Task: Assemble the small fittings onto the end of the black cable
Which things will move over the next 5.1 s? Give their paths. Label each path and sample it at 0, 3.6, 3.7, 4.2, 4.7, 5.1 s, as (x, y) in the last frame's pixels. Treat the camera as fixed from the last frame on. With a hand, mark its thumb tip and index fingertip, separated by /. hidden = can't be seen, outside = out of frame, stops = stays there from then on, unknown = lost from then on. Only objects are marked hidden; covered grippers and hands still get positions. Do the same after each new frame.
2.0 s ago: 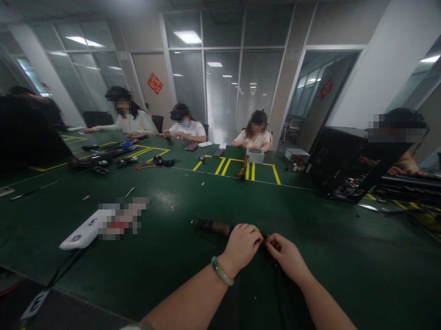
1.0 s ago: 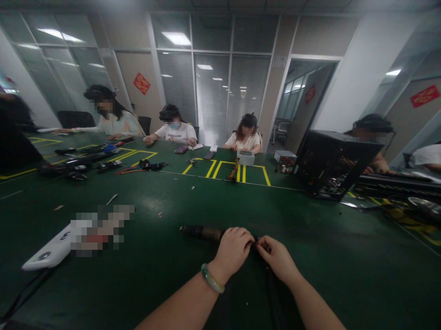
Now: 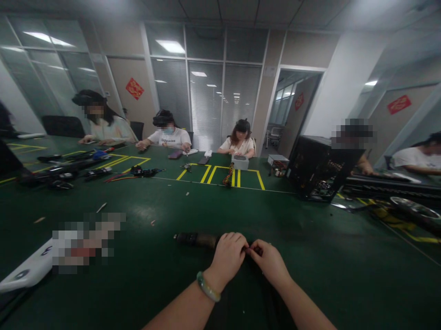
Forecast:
black cylindrical assembly with attached cable: (214, 241) (318, 229) (290, 225) (216, 236) (214, 239) (205, 238)
right hand: (250, 250)/(252, 255) (332, 251)/(333, 252) (308, 246)/(308, 242) (247, 250)/(242, 232) (269, 278)/(273, 274) (250, 261)/(249, 264)

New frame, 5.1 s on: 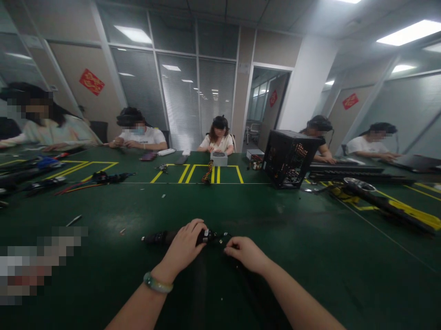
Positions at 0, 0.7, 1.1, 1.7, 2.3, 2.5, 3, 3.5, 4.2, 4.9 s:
left hand: (204, 241)/(208, 232) (216, 240)/(217, 237) (214, 241)/(219, 238) (216, 244)/(224, 240) (215, 240)/(222, 240) (216, 240)/(222, 238) (215, 243)/(217, 239) (219, 241)/(218, 241) (213, 240)/(219, 232) (216, 242)/(219, 239)
right hand: (227, 251)/(227, 254) (227, 240)/(227, 239) (227, 240)/(227, 240) (229, 241)/(228, 241) (228, 241)/(228, 241) (227, 240)/(228, 241) (226, 240)/(227, 240) (224, 239)/(226, 239) (225, 240)/(227, 241) (225, 243)/(226, 243)

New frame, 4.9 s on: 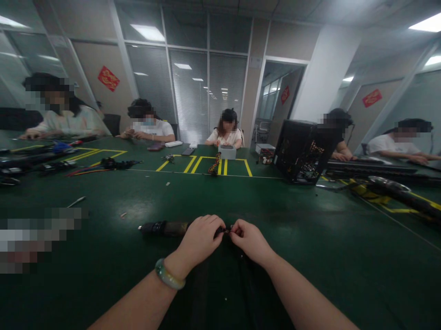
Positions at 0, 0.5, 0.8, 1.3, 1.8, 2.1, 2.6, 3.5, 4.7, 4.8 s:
right hand: (231, 235)/(232, 236) (229, 235)/(229, 236) (229, 234)/(228, 234) (228, 233)/(228, 229) (228, 235)/(227, 245) (232, 231)/(232, 235) stops

